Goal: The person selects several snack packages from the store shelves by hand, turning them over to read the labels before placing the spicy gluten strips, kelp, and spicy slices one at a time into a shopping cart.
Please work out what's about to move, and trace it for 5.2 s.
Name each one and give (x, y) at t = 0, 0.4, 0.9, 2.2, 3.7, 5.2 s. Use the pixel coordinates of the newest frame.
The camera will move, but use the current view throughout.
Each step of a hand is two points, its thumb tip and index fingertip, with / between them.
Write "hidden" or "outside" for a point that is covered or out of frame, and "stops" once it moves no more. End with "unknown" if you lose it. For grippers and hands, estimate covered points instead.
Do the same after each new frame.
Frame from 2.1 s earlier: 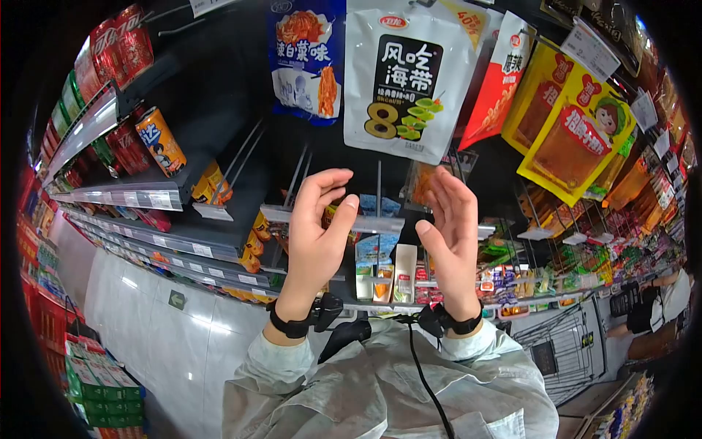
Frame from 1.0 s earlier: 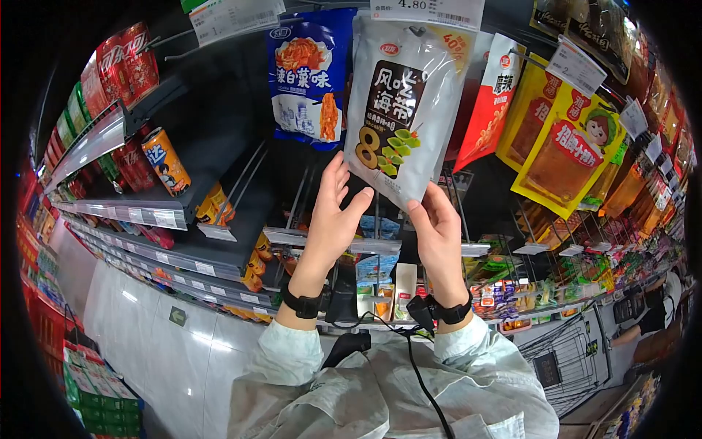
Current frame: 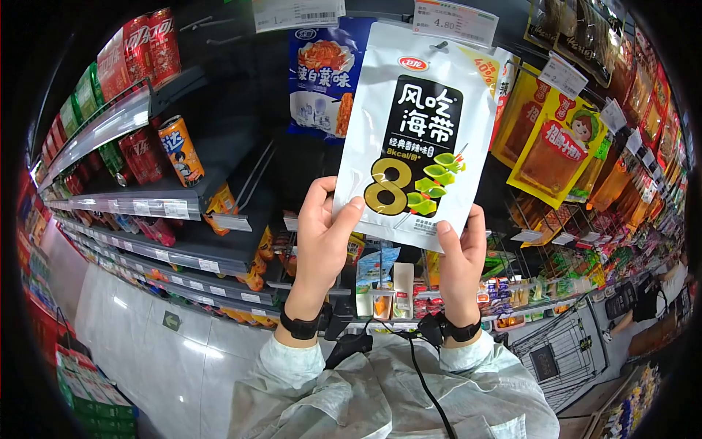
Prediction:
white kelp snack pouch: (419, 137) (420, 154) (412, 207) (564, 335) (475, 399) (475, 399)
left hand: (359, 199)/(353, 185) (355, 217)/(347, 199) (352, 270)/(344, 254) (510, 359)/(513, 349) (533, 389)/(536, 380) (362, 263)/(365, 244)

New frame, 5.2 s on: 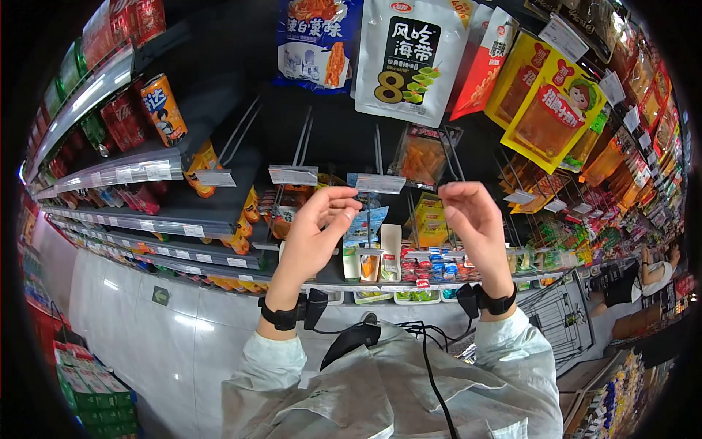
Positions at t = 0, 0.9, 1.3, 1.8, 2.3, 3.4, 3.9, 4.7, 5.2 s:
white kelp snack pouch: (411, 57) (411, 57) (411, 58) (413, 67) (415, 83) (416, 115) (463, 200) (503, 328) (490, 363)
left hand: (352, 213)/(356, 194) (382, 114)/(355, 88) (379, 116)/(350, 90) (375, 122)/(364, 104) (371, 133)/(366, 116) (347, 208)/(341, 181) (380, 264)/(378, 248) (520, 351)/(522, 344) (527, 379)/(527, 374)
right hand: (446, 213)/(448, 192) (436, 134)/(444, 106) (440, 136)/(439, 109) (457, 148)/(461, 115) (461, 163)/(467, 149) (457, 232)/(469, 223) (457, 277)/(462, 255) (542, 367)/(542, 357) (543, 394)/(545, 387)

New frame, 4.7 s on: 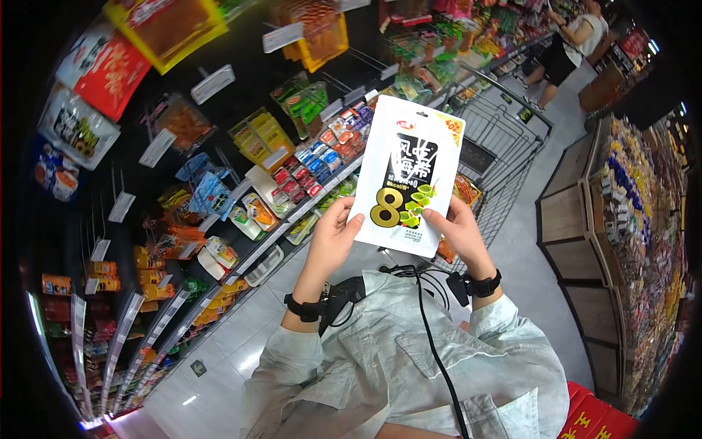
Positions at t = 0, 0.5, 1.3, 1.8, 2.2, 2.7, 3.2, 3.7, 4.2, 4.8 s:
white kelp snack pouch: (409, 176) (439, 213) (423, 224) stops
yellow spicy slices packet: (167, 24) (167, 24) (167, 24) (167, 24) (167, 24) (167, 24) (167, 24) (169, 6) (164, 14) (130, 31)
left hand: (361, 216)/(362, 204) (439, 230)/(439, 221) (425, 213)/(428, 205) (327, 201)/(336, 195) (233, 212)/(242, 204) (177, 206)/(183, 194) (152, 120)/(148, 105) (158, 73)/(140, 67) (154, 76)/(159, 71) (107, 96)/(120, 80)
right hand: (425, 212)/(423, 196) (487, 233)/(489, 220) (501, 207)/(496, 199) (416, 192)/(413, 183) (305, 194)/(305, 184) (224, 165)/(222, 158) (209, 68)/(204, 54) (210, 42)/(208, 25) (225, 35)/(220, 27) (209, 32)/(209, 15)

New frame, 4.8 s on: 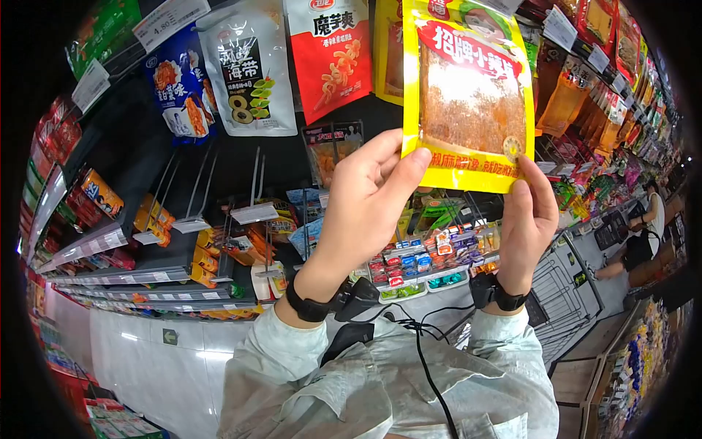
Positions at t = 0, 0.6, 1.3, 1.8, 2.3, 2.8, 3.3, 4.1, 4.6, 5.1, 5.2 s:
yellow spicy slices packet: (468, 93) (473, 139) (416, 253) (451, 279) (483, 313) (501, 345) (526, 353) (479, 362) stops
left hand: (425, 153)/(433, 142) (403, 238)/(412, 222) (346, 321)/(351, 320) (399, 342)/(404, 336) (480, 376)/(485, 366) (518, 392)/(520, 381) (525, 394)/(533, 377) (422, 360)/(428, 352) (399, 353)/(404, 344) (372, 374)/(374, 364) (366, 374)/(368, 365)
right hand: (519, 183)/(521, 161) (500, 248)/(509, 232) (411, 331)/(413, 318) (454, 351)/(456, 344) (513, 379)/(515, 371) (542, 390)/(544, 380) (559, 392)/(568, 384) (500, 357)/(502, 349) (472, 341)/(473, 336) (425, 332)/(423, 327) (418, 333)/(416, 329)

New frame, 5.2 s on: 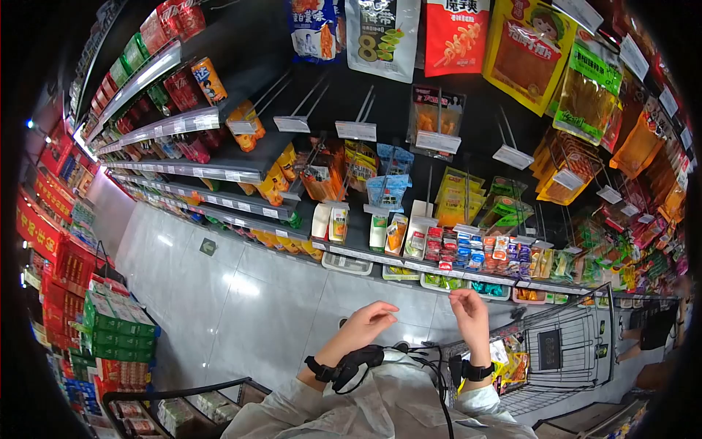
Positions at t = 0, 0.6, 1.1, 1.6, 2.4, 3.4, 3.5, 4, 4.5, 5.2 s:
blue spicy cabbage flavor snack pouch: (317, 26) (317, 26) (317, 26) (317, 26) (269, 32) (383, 208) (410, 260) (460, 344) (491, 344) (506, 319)
left hand: (392, 319)/(397, 311) (318, 242)/(327, 235) (264, 105)/(267, 92) (286, 60)/(293, 63) (217, 76)/(228, 72) (297, 234)/(312, 218) (320, 268)/(336, 252) (414, 379)/(432, 367) (453, 369)/(475, 354) (490, 350)/(505, 332)
right hand: (455, 301)/(454, 296) (391, 237)/(392, 231) (309, 111)/(312, 94) (310, 72)/(324, 59) (227, 79)/(249, 46) (325, 256)/(327, 249) (363, 302)/(359, 299) (436, 411)/(448, 403) (466, 405)/(486, 392) (518, 377)/(527, 365)

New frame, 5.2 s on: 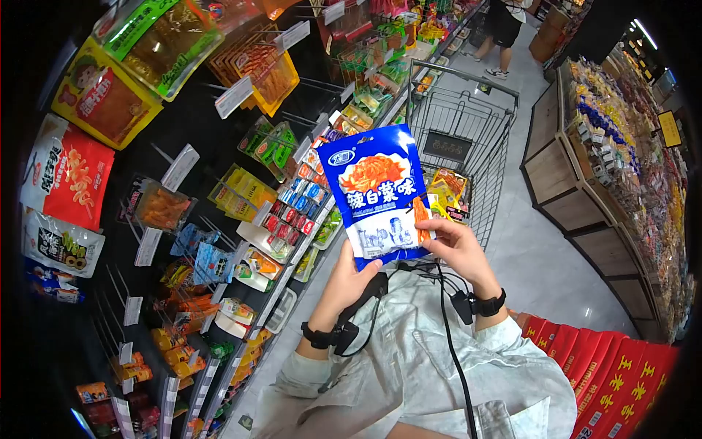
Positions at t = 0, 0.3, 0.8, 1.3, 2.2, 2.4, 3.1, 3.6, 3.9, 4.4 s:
blue spicy cabbage flavor snack pouch: (378, 195) (407, 194) (441, 216) (441, 216) (441, 216) (441, 216) hidden hidden hidden hidden
left hand: (377, 261)/(367, 235) (415, 241)/(403, 214) (435, 239)/(431, 222) (401, 270)/(395, 260) (335, 371)/(333, 358) (325, 365)/(323, 352) (222, 212)/(215, 198) (176, 106)/(147, 105) (176, 98)/(156, 94) (162, 90)/(158, 86)
right hand: (425, 244)/(418, 227) (463, 225)/(457, 210) (488, 202)/(484, 193) (444, 217)/(437, 209) (362, 331)/(353, 322) (346, 326)/(337, 316) (252, 120)/(246, 110) (226, 44)/(225, 20) (220, 43)/(222, 20) (222, 30)/(218, 24)

